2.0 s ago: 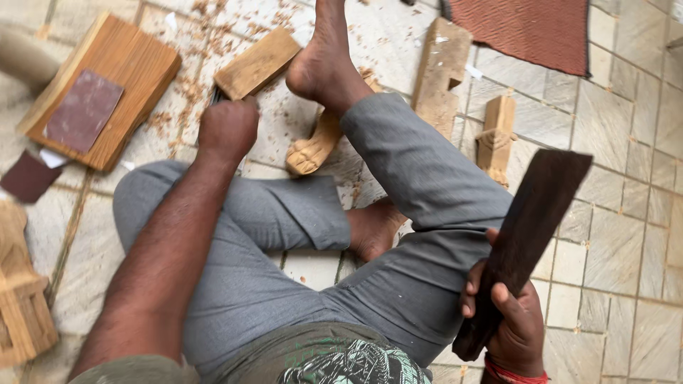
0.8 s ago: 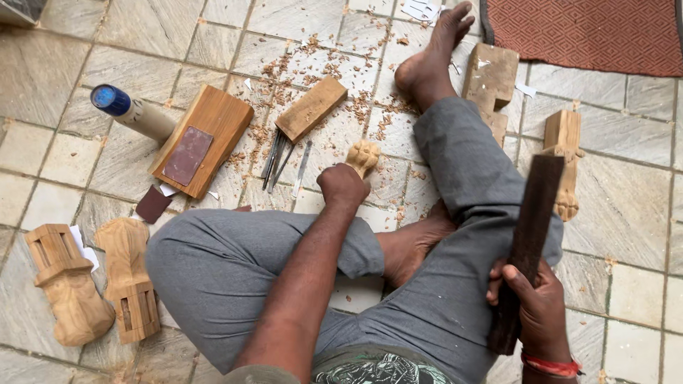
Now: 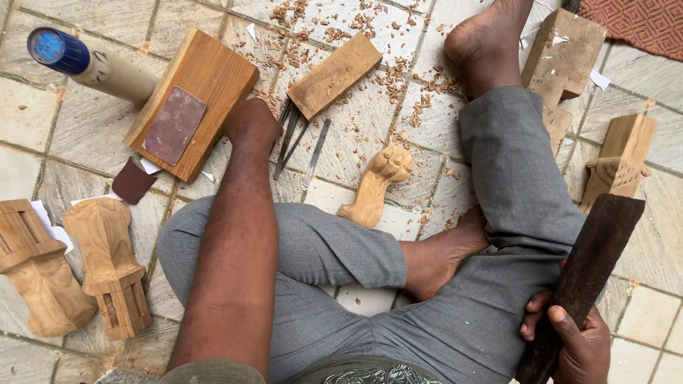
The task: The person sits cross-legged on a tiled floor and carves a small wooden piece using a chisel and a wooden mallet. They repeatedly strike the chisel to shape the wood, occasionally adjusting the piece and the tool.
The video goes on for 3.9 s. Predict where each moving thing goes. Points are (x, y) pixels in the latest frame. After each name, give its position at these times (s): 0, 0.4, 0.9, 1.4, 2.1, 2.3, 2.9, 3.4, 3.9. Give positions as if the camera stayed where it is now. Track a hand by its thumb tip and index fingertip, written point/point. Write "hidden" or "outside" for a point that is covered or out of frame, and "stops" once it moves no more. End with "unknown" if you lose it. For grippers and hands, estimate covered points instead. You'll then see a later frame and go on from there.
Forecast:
dark wooden mallet stick: (582, 286) (577, 289) (573, 286) (552, 275) (502, 187) (498, 145) (449, 114) (478, 121) (490, 127)
thin dark chisel: hidden hidden (277, 116) (324, 154) (401, 131) (404, 129) (404, 136) (405, 134) (397, 133)
left hand: (279, 130)/(264, 125) (290, 144)/(270, 142) (291, 146)/(271, 141) (328, 148)/(320, 148) (401, 140)/(408, 127) (404, 141)/(409, 129) (403, 143)/(407, 133) (404, 144)/(405, 138) (398, 146)/(397, 139)
right hand: (554, 304)/(559, 270) (550, 304)/(553, 269) (549, 303)/(550, 269) (528, 290)/(529, 280) (489, 226)/(508, 183) (485, 174)/(516, 124) (462, 164)/(483, 109) (464, 165)/(489, 111) (480, 169)/(511, 118)

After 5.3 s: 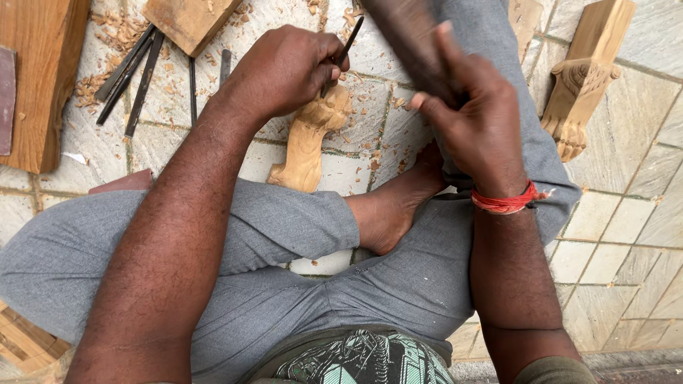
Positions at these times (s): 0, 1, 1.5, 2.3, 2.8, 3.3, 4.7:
dark wooden mallet stick: (418, 45) (385, 47) (451, 70) (462, 63) (433, 61) (425, 65) (450, 66)
thin dark chisel: (341, 57) (329, 66) (346, 64) (368, 65) (368, 69) (368, 77) (349, 61)
left hand: (339, 73)/(338, 69) (327, 83)/(320, 75) (345, 79)/(342, 69) (363, 78)/(360, 75) (363, 83)/(357, 78) (364, 85)/(360, 79) (348, 76)/(341, 72)
right hand: (410, 104)/(443, 31) (411, 112)/(434, 33) (431, 98)/(466, 27) (433, 95)/(478, 28) (429, 116)/(462, 44) (422, 118)/(459, 47) (426, 95)/(469, 28)

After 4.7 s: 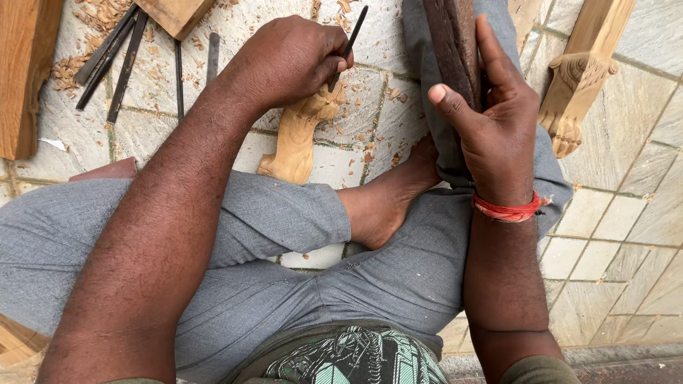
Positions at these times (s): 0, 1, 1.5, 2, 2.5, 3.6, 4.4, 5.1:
dark wooden mallet stick: (457, 59) (447, 58) (440, 54) (452, 58) (463, 63) (441, 70) (347, 94) (387, 60)
thin dark chisel: (348, 49) (351, 58) (339, 74) (347, 59) (315, 88) (306, 67) (310, 64) (313, 62)
left hand: (346, 65)/(339, 60) (346, 73)/(338, 70) (330, 91)/(329, 86) (343, 73)/(336, 69) (322, 104)/(319, 97) (313, 81)/(308, 77) (323, 95)/(317, 91) (319, 80)/(309, 68)
right hand: (430, 90)/(478, 19) (421, 102)/(466, 28) (428, 111)/(467, 33) (431, 97)/(475, 25) (441, 95)/(485, 32) (416, 117)/(473, 53) (388, 140)/(411, 97) (393, 128)/(438, 72)

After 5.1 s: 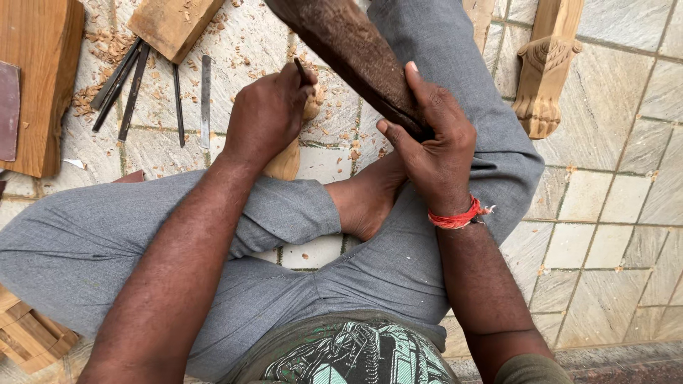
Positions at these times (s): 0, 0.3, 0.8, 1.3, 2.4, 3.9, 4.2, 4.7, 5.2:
dark wooden mallet stick: (363, 62) (354, 63) (327, 78) (363, 59) (344, 62) (359, 86) (358, 73) (349, 83) (366, 65)
thin dark chisel: (303, 75) (309, 84) hidden hidden (288, 91) hidden (286, 92) (288, 88) (290, 84)
left hand: (310, 90)/(300, 81) (311, 98)/(303, 89) (314, 100)/(306, 103) (299, 71)/(297, 70) (308, 93)/(304, 95) (301, 109)/(295, 102) (302, 96)/(299, 94) (300, 110)/(298, 107) (306, 93)/(304, 91)
right hand: (378, 125)/(410, 67) (376, 127)/(407, 71) (365, 130)/(389, 83) (375, 123)/(412, 67) (373, 120)/(397, 55) (370, 117)/(368, 67) (372, 118)/(391, 64) (371, 124)/(382, 74) (386, 116)/(415, 61)

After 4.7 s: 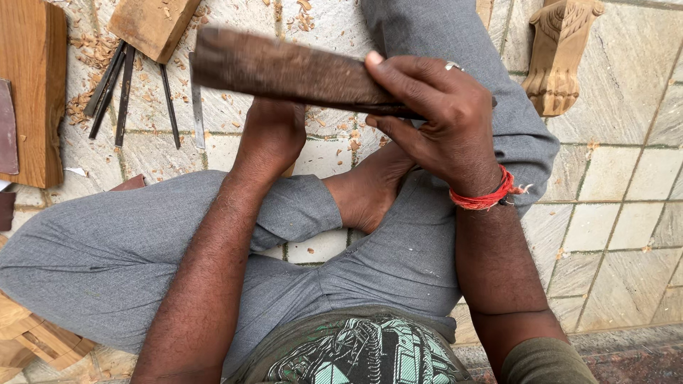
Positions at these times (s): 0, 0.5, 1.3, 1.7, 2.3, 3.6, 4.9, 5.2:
dark wooden mallet stick: (331, 80) (346, 58) (367, 42) (367, 39) (360, 42) (366, 56) (374, 48) (427, 57)
small carved wooden lion paw: (289, 167) (289, 167) (299, 128) (306, 123) (311, 132) (301, 151) (308, 132) (308, 132)
thin dark chisel: (283, 85) (284, 80) (255, 97) stops
wide flat steel chisel: (197, 102) (197, 102) (197, 102) (197, 102) (197, 102) (197, 102) (312, 59) (328, 34)
left hand: (300, 106)/(297, 102) (302, 88)/(299, 86) (302, 127)/(262, 114) (304, 136)/(290, 114) (314, 146)/(293, 111) (287, 118)/(287, 118) (332, 80)/(336, 70) (333, 72)/(342, 45)
right hand: (366, 119)/(369, 65) (380, 110)/(404, 48) (358, 76)/(378, 56) (356, 76)/(378, 51) (354, 91)/(376, 52) (334, 142)/(335, 66) (374, 89)/(372, 80) (418, 92)/(436, 42)

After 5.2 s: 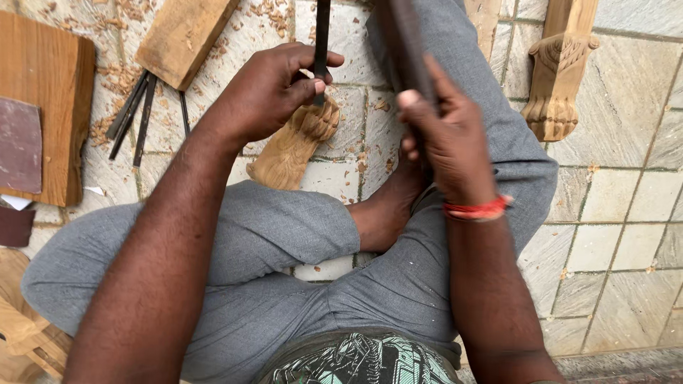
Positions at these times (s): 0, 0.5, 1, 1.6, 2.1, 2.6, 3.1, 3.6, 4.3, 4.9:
dark wooden mallet stick: (411, 69) (483, 87) (457, 90) (392, 87) (459, 93) (456, 83) (438, 64) (436, 85) (432, 90) (424, 93)
wide flat steel chisel: (321, 51) (332, 60) (342, 67) (339, 80) (313, 62) (258, 116) (261, 106) (278, 93) (278, 104) (260, 123)
left hand: (327, 85)/(336, 61) (329, 84)/(336, 75) (333, 90)/(336, 86) (324, 105)/(326, 98) (310, 90)/(312, 81) (283, 112)/(282, 104) (288, 96)/(279, 98) (298, 90)/(295, 86) (300, 101)/(295, 94) (279, 113)/(257, 125)
right hand: (404, 101)/(422, 57) (464, 125)/(505, 72) (436, 149)/(483, 92) (417, 181)/(454, 124) (440, 157)/(484, 103) (443, 146)/(481, 98) (429, 143)/(467, 94) (427, 146)/(462, 100) (421, 149)/(454, 101) (417, 155)/(453, 109)

